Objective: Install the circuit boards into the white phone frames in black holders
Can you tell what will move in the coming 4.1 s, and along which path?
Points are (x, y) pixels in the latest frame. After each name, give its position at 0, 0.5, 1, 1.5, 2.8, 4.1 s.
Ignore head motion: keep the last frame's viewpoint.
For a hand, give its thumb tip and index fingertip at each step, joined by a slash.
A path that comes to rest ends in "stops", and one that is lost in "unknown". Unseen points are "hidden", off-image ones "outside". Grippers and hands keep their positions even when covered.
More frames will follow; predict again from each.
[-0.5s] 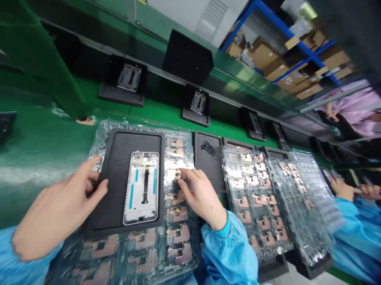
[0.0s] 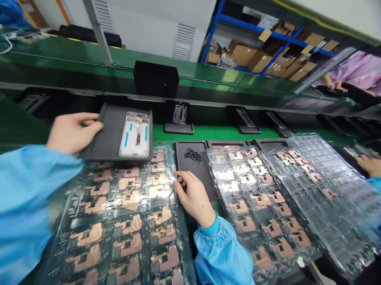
black holder with white phone frame: (122, 133) (157, 123) (161, 119) stops
black holder with white phone frame: (179, 117) (179, 117) (185, 123) (137, 212) (147, 120) (147, 120)
copper-covered circuit board: (138, 118) (146, 116) (153, 114) (160, 112) stops
copper-covered circuit board: hidden (271, 196) (276, 207) (264, 213) (136, 182) (144, 183)
left hand: (109, 116)/(104, 112) (171, 122)/(162, 120) (190, 132)/(180, 135) outside/(126, 280) (120, 243)/(134, 234) (112, 233)/(130, 231)
right hand: (177, 182)/(174, 176) (205, 212)/(202, 199) (270, 207)/(271, 199) (273, 215)/(272, 209) (127, 188)/(123, 181) (129, 185)/(123, 180)

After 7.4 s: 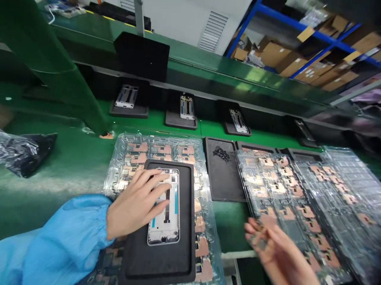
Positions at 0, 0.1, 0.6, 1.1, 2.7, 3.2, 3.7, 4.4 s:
black holder with white phone frame: (161, 220) (161, 218) (164, 205) (164, 205) (144, 205) (166, 119) (197, 106) (209, 120)
black holder with white phone frame: (130, 98) (130, 98) (130, 98) (130, 98) (130, 98) (130, 98) (130, 98) (158, 111)
copper-covered circuit board: (262, 230) (231, 219) (178, 175) (167, 175) (172, 165) (183, 93) (204, 94) (208, 108)
left hand: (168, 199)/(171, 188) (163, 213)/(174, 204) (155, 235)/(172, 236) (161, 241)/(173, 231) (134, 175)/(133, 162) (146, 109)/(141, 96) (187, 97)/(182, 94) (158, 125)/(153, 122)
right hand: (269, 230)/(262, 221) (235, 215)/(228, 209) (171, 179)/(175, 171) (164, 179)/(157, 175) (208, 178)/(204, 165) (210, 183)/(206, 171) (214, 183)/(210, 172) (230, 165)/(229, 166)

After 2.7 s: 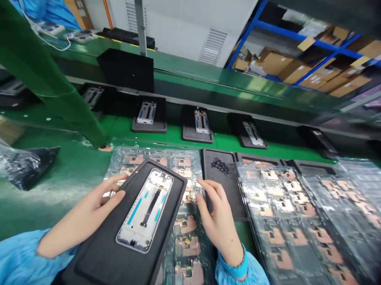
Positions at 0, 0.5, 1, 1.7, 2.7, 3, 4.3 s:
black holder with white phone frame: (132, 223) (156, 134) (192, 118) (203, 131) stops
black holder with white phone frame: (149, 115) (149, 115) (149, 115) (152, 123) (143, 199) stops
copper-covered circuit board: (161, 180) (169, 110) (198, 107) (203, 120) stops
copper-covered circuit board: hidden hidden hidden hidden hidden (183, 248) (163, 232)
left hand: (124, 190)/(126, 175) (139, 123)/(135, 111) (184, 109)/(179, 106) (152, 138)/(148, 135) outside/(182, 270) (174, 248)/(183, 237) (161, 224)/(172, 207)
right hand: (201, 194)/(197, 179) (203, 199)/(199, 186) (208, 199)/(203, 186) (227, 177)/(227, 179) (227, 180)/(224, 180) (195, 222)/(198, 228) (174, 231)/(176, 236)

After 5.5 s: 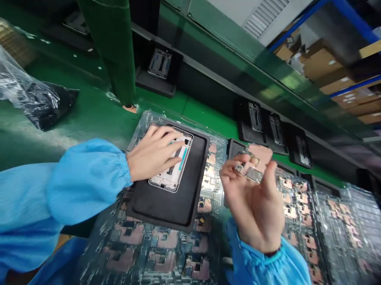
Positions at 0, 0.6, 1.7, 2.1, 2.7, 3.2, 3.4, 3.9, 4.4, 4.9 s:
black holder with white phone frame: (170, 176) (170, 176) (170, 176) (170, 176) (205, 143) (235, 116) (246, 105) (245, 119) stops
copper-covered circuit board: (254, 162) (178, 130) (176, 132) (179, 131) (214, 111) (243, 94) (254, 88) (246, 106) stops
left hand: (187, 156)/(190, 148) (165, 173)/(185, 176) (168, 175)/(188, 174) (160, 179)/(175, 161) unknown
right hand: (279, 163)/(259, 161) (180, 140)/(177, 135) (181, 141)/(176, 134) (193, 147)/(181, 133) (261, 185)/(255, 181) (253, 173)/(248, 172) (254, 173)/(248, 173) (255, 179)/(252, 182) (250, 181)/(246, 184) (221, 206)/(218, 208)

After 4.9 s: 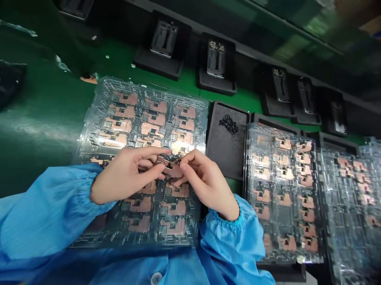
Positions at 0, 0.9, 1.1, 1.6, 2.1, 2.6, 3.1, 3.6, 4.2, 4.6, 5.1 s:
black holder with white phone frame: (162, 46) (162, 46) (162, 46) (162, 46) (162, 46) (189, 61) (182, 87) (157, 196) (157, 191) stops
copper-covered circuit board: (171, 167) (162, 162) (163, 161) (164, 162) (179, 149) (264, 137) (267, 139) (257, 143) (162, 148) (151, 144) (146, 143)
left hand: (166, 165)/(173, 150) (162, 162)/(172, 151) (161, 164)/(174, 151) (163, 162)/(172, 150) (175, 150)/(180, 142) (192, 79)/(191, 74) (158, 106)/(156, 106) (127, 240)/(132, 217) (137, 201)/(158, 203) (140, 209)/(161, 213) (140, 208)/(160, 212)
right hand: (182, 165)/(183, 169) (177, 162)/(180, 166) (177, 160)/(181, 166) (182, 157)/(179, 163) (198, 159)/(188, 155) (274, 141)/(264, 131) (281, 141)/(267, 130) (277, 145)/(265, 130) (170, 162)/(165, 151) (159, 163)/(155, 153) (159, 159)/(154, 150)

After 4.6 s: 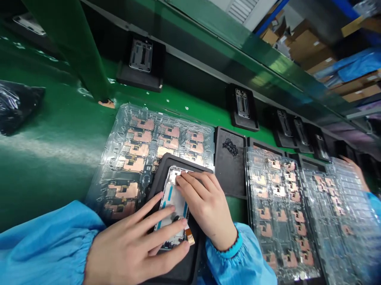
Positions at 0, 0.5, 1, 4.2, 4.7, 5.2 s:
black holder with white phone frame: (142, 62) (142, 62) (142, 62) (142, 62) (142, 62) (210, 81)
copper-covered circuit board: (183, 177) (181, 176) (181, 177) (254, 93) stops
copper-covered circuit board: hidden hidden hidden (316, 181) (278, 162) (280, 156)
left hand: (166, 241)/(189, 244) (166, 240)/(188, 242) (164, 237)/(188, 244) (311, 181)/(300, 171) (240, 134)/(225, 124) (186, 98)/(178, 95)
right hand: (180, 189)/(175, 179) (179, 186)/(175, 177) (178, 185)/(174, 176) (258, 160)/(255, 154) (288, 167)/(276, 157) (284, 161)/(274, 151)

